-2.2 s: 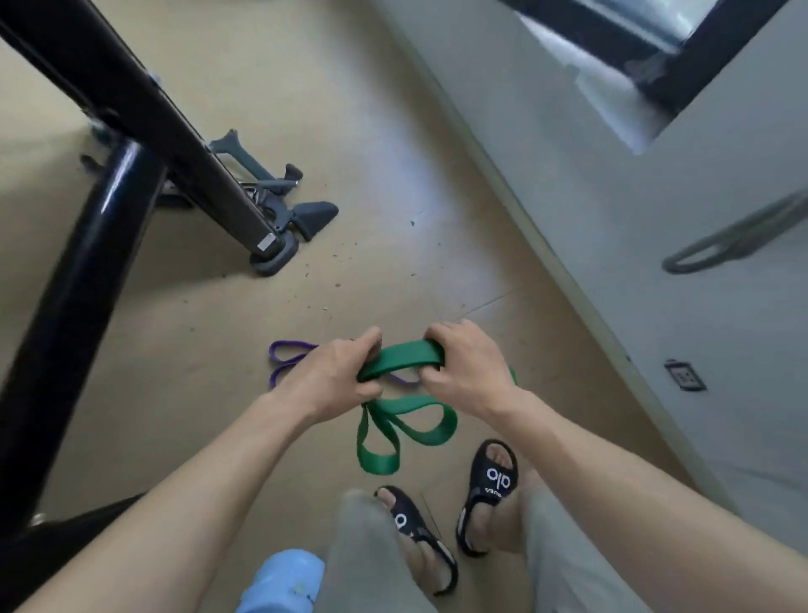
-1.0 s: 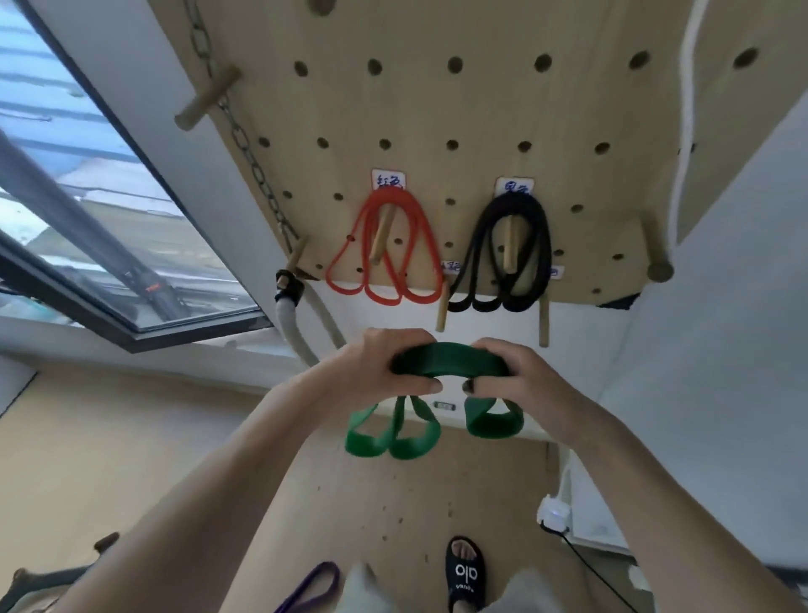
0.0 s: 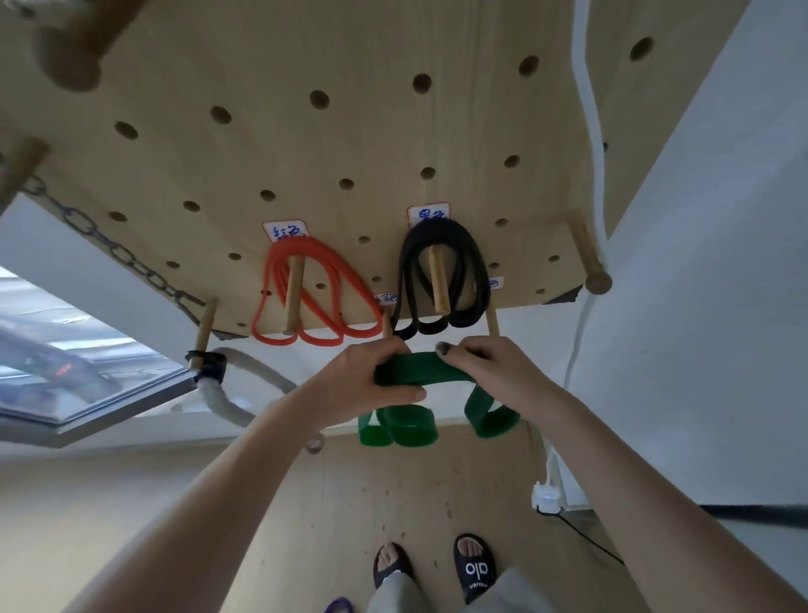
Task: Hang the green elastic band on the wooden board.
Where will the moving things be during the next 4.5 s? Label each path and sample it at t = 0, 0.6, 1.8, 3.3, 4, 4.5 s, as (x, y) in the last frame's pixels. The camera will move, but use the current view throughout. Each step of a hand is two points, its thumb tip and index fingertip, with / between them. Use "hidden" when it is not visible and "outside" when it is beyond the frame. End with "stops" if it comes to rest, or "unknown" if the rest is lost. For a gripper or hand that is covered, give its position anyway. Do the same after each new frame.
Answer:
green elastic band: (423, 370) (382, 341) (392, 332) (391, 329) (404, 335) (387, 327)
left hand: (423, 391)/(410, 373) (375, 349)/(376, 328) (374, 333)/(360, 328) (373, 330)/(369, 317) (370, 331)/(376, 315) (342, 374)/(349, 351)
right hand: (439, 342)/(467, 375) (394, 319)/(404, 344) (405, 344)/(405, 329) (398, 337)/(399, 328) (446, 352)/(439, 328) (422, 384)/(415, 368)

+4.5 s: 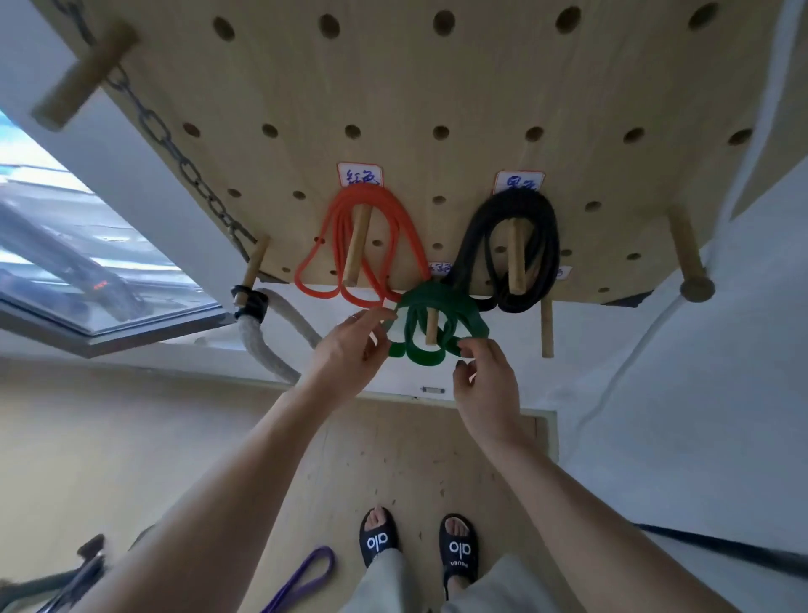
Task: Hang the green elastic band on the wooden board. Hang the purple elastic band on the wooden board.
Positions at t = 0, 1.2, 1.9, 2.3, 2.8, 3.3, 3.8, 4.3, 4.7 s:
purple elastic band: (298, 583) (298, 583) outside (285, 573) (262, 481) (364, 407) (445, 380) (492, 379) (502, 367)
left hand: (383, 340)/(394, 318) outside outside/(264, 607) outside/(230, 603) (201, 579)/(179, 558) (330, 491)/(328, 463) (460, 432)/(443, 393) (481, 414)/(476, 387) (521, 382)/(526, 358)
right hand: (461, 365)/(457, 347) outside/(261, 588) (301, 587)/(295, 590) (248, 610)/(232, 607) (188, 554)/(170, 541) (356, 477)/(343, 440) (475, 430)/(449, 370) (511, 391)/(508, 383) (560, 338)/(572, 376)

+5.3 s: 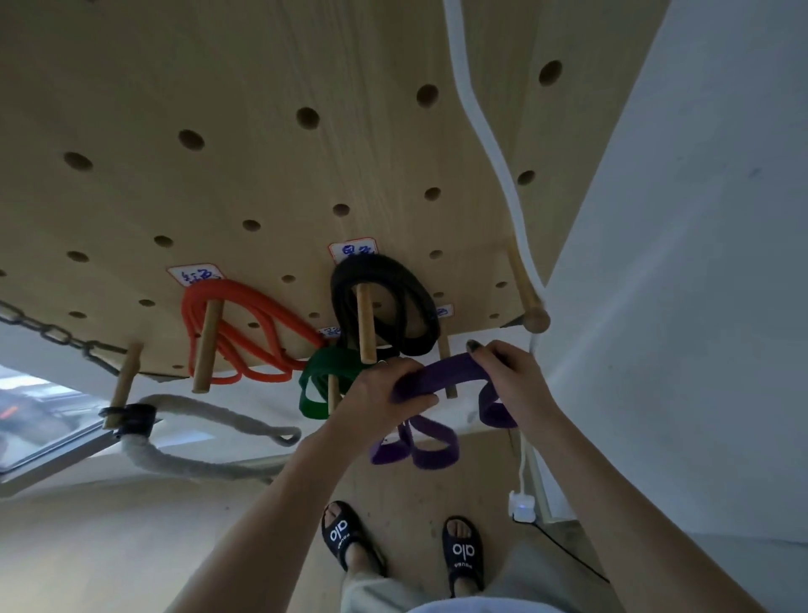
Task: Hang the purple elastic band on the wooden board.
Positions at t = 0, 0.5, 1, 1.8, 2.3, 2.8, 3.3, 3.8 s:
purple elastic band: (443, 375) (452, 370) (441, 365) (441, 351) (441, 350) (442, 352) (448, 355) (453, 353)
left hand: (432, 398)/(430, 377) (446, 388)/(445, 367) (444, 378)/(437, 360) (437, 360)/(428, 340) (423, 362)/(417, 349) (407, 398)/(401, 388) (410, 387)/(399, 389) (403, 385)/(402, 378)
right hand: (470, 345)/(483, 377) (481, 348)/(490, 377) (456, 343)/(459, 368) (458, 331)/(457, 352) (456, 329)/(453, 349) (469, 355)/(473, 342) (445, 404)/(442, 376) (429, 392)/(429, 377)

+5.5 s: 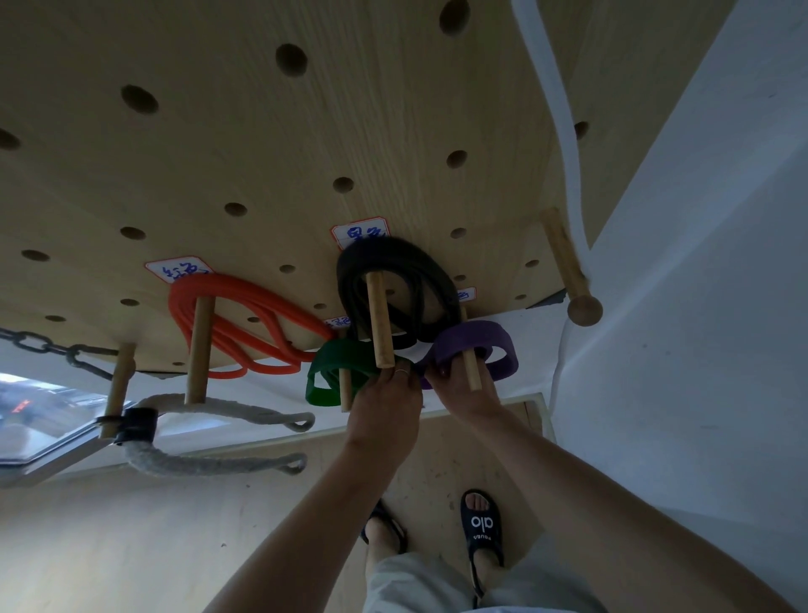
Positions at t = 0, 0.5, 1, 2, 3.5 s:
left hand: (399, 406)/(408, 377) (440, 353)/(423, 344) (445, 345)/(433, 337) (456, 347)/(462, 319) (445, 352)/(456, 321)

